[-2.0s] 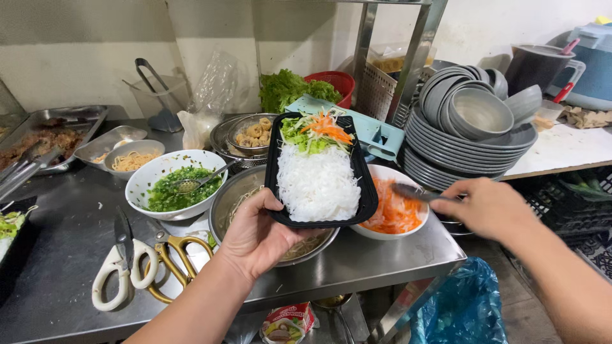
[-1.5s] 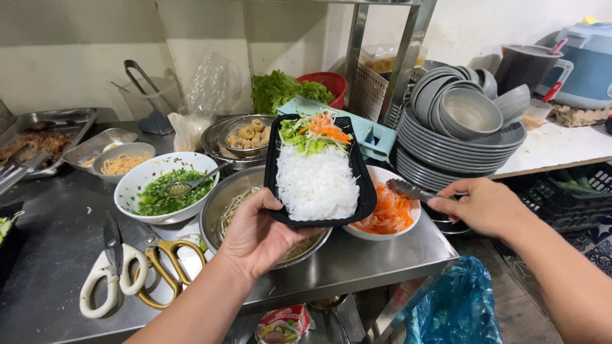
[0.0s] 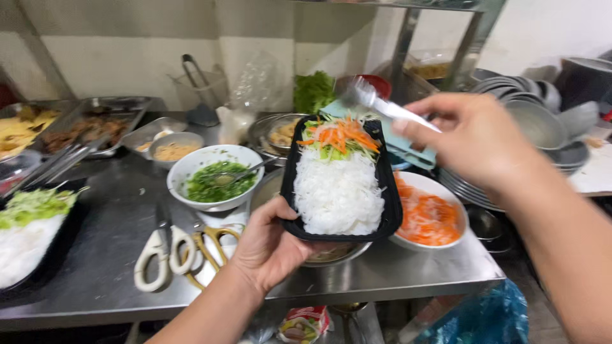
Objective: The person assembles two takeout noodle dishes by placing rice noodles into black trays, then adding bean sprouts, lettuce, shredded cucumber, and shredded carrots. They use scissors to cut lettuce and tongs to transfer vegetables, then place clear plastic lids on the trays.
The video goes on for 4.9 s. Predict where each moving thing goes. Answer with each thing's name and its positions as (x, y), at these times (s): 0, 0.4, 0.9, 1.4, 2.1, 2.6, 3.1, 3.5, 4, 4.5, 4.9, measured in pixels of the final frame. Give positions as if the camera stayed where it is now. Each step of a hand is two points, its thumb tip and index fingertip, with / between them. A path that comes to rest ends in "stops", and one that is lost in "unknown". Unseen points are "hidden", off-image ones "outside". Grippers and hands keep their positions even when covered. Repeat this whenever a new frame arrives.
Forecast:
black tray of noodles and vegetables: (339, 179) (22, 216) (65, 236) (94, 239) stops
black tray of noodles and vegetables: (31, 237) (31, 237) (31, 237) (31, 237) (19, 237) outside (195, 151) (324, 178) (345, 186) (368, 198) (382, 206)
metal tongs: (392, 110) (380, 128) (377, 143) (376, 155) (325, 154) (322, 154) (411, 189) (463, 232) (446, 223) (477, 160) (422, 152)
left hand: (292, 211)/(325, 182) (46, 269)/(106, 229) (85, 265)/(124, 244) (10, 230)/(26, 227) (20, 226)/(35, 234) outside (153, 151)/(188, 136) (292, 165)/(327, 156) (311, 175)/(339, 173) (337, 181)/(369, 179) (352, 185)/(388, 186)
right hand: (403, 129)/(405, 122) (390, 127)/(383, 138) (388, 153)/(389, 169) (380, 163)/(387, 187) (332, 173)/(340, 180) (330, 166)/(339, 177) (415, 204)/(428, 210) (455, 247)/(481, 247) (449, 230)/(456, 240) (489, 171)/(487, 180) (423, 179)/(450, 156)

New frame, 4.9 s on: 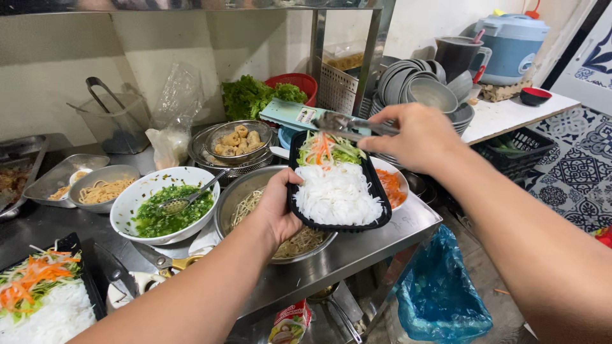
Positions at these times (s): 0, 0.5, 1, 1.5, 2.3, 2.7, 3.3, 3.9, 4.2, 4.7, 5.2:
black tray of noodles and vegetables: (336, 182) (321, 175) (308, 174) (312, 176) (323, 182) (320, 181) (341, 187) (334, 186) (277, 178) (220, 191) outside
metal tongs: (356, 128) (394, 116) (409, 173) (394, 175) (405, 146) (406, 155) (361, 148) (364, 124) (393, 163) (370, 145) (356, 139)
left hand: (306, 170)/(335, 164) (290, 167)/(318, 160) (275, 171)/(300, 162) (278, 174)/(304, 166) (291, 178)/(315, 170) (287, 178)/(312, 170) (308, 181)/(332, 177) (300, 183)/(324, 177) (242, 186)/(267, 175) (178, 205)/(208, 189) outside
right hand: (362, 150)/(377, 127) (402, 132)/(408, 132) (407, 187)/(426, 172) (392, 185)/(401, 181) (419, 154)/(421, 160) (418, 163)/(419, 169) (367, 164)/(376, 147) (379, 140)/(383, 136) (401, 160)/(411, 159) (376, 146)/(393, 142) (347, 147)/(363, 140)

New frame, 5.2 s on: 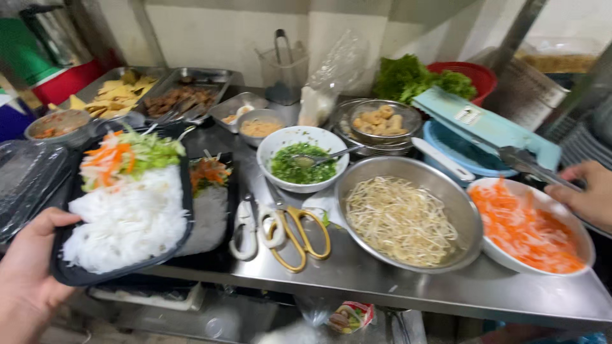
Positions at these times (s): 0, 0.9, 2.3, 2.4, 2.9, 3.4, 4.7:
black tray of noodles and vegetables: (205, 208) (227, 215) (177, 196) stops
black tray of noodles and vegetables: (128, 204) (130, 206) (90, 197) stops
stack of clear plastic lids: (29, 182) (29, 182) (23, 181) (33, 182) outside stops
stacked black smartphones: hidden outside (58, 196) (57, 196) (23, 193) (16, 128) outside
left hand: (80, 213)/(115, 201) (133, 207)/(160, 214) (69, 214)/(28, 162) (68, 212)/(29, 159) (16, 210)/(6, 147) (13, 154)/(19, 85) outside
right hand: (522, 177)/(550, 177) (307, 232)/(317, 228) (61, 229)/(99, 192) (82, 234)/(112, 192) (94, 261)/(100, 237) (171, 280)/(185, 274) (152, 257)/(194, 246)

